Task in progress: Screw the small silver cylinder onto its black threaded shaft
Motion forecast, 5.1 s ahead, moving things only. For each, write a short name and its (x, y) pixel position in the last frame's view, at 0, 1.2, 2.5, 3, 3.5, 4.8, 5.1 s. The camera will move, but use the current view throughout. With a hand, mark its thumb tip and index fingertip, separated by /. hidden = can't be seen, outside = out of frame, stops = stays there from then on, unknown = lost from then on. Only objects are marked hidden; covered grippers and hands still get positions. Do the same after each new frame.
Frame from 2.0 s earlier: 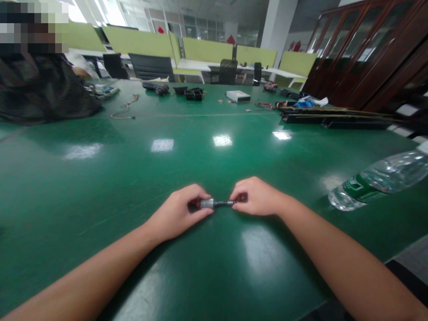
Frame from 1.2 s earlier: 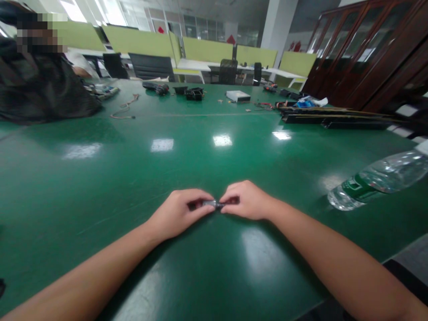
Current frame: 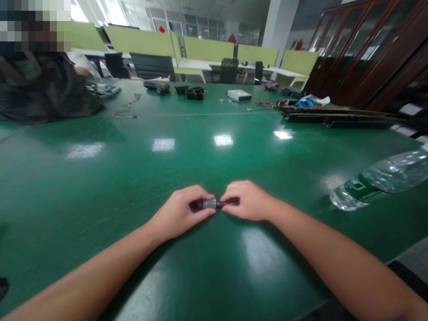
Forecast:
right hand: (224, 209)/(221, 206) (229, 209)/(226, 207) (244, 205)/(241, 203) (219, 209)/(217, 206) (221, 209)/(217, 206) (222, 210)/(219, 207) (224, 209)/(220, 208)

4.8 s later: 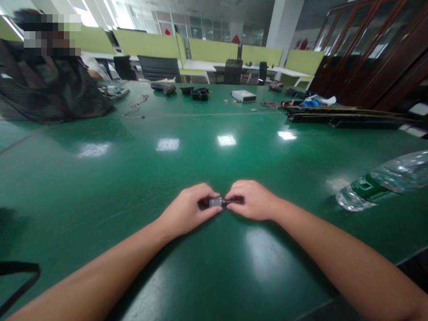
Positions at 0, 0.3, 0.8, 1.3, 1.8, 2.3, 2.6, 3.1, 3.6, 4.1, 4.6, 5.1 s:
right hand: (229, 206)/(225, 204) (230, 206)/(226, 205) (231, 207)/(230, 205) (236, 205)/(234, 203) (241, 203)/(239, 201) (238, 202)/(231, 198) (225, 205)/(221, 192) (227, 204)/(221, 201) (227, 205)/(223, 202) (229, 207)/(226, 204) (232, 205)/(230, 202) (237, 205)/(234, 203)

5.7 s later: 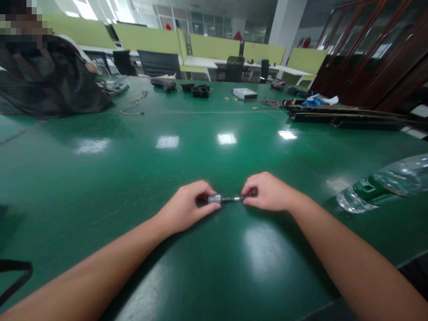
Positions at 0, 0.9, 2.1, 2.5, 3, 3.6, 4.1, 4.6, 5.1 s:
right hand: (246, 202)/(242, 199) (228, 202)/(225, 199) (230, 203)/(227, 202) (233, 204)/(230, 202) (238, 203)/(235, 201) (230, 204)/(229, 202) (226, 203)/(222, 199) (225, 204)/(222, 202) (228, 204)/(225, 203)

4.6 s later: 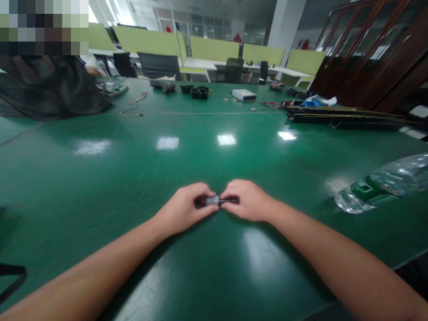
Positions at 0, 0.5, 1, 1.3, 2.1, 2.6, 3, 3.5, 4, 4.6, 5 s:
right hand: (223, 205)/(220, 203) (226, 206)/(223, 204) (230, 206)/(228, 204) (234, 206)/(231, 205) (221, 205)/(220, 201) (224, 205)/(220, 203) (225, 205)/(223, 203) (229, 205)/(225, 204) (235, 205)/(232, 203) (244, 204)/(240, 202) (244, 205)/(240, 202)

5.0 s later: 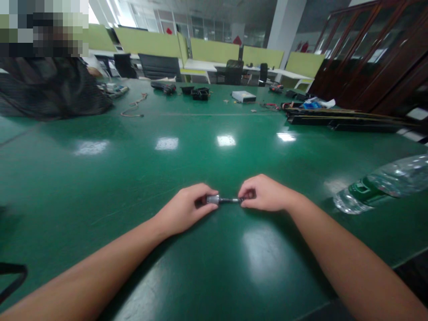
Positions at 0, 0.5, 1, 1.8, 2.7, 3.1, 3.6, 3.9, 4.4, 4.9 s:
right hand: (244, 205)/(240, 202) (222, 206)/(221, 202) (223, 207)/(220, 203) (226, 206)/(223, 204) (232, 205)/(228, 204) (239, 204)/(235, 203) (238, 205)/(235, 202) (225, 206)/(220, 202) stops

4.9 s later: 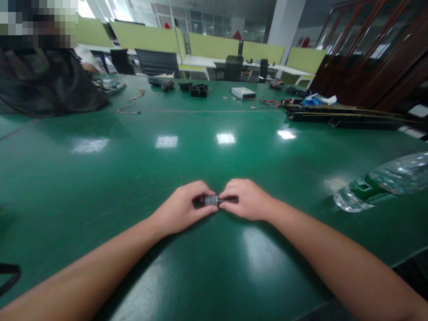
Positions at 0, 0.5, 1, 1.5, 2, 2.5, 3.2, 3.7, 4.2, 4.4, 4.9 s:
right hand: (220, 205)/(218, 203) (223, 206)/(221, 205) (228, 206)/(226, 205) (236, 205)/(234, 204) (242, 204)/(239, 203) (230, 207)/(226, 203) (226, 206)/(222, 204) (224, 207)/(219, 203) (222, 205)/(220, 203) stops

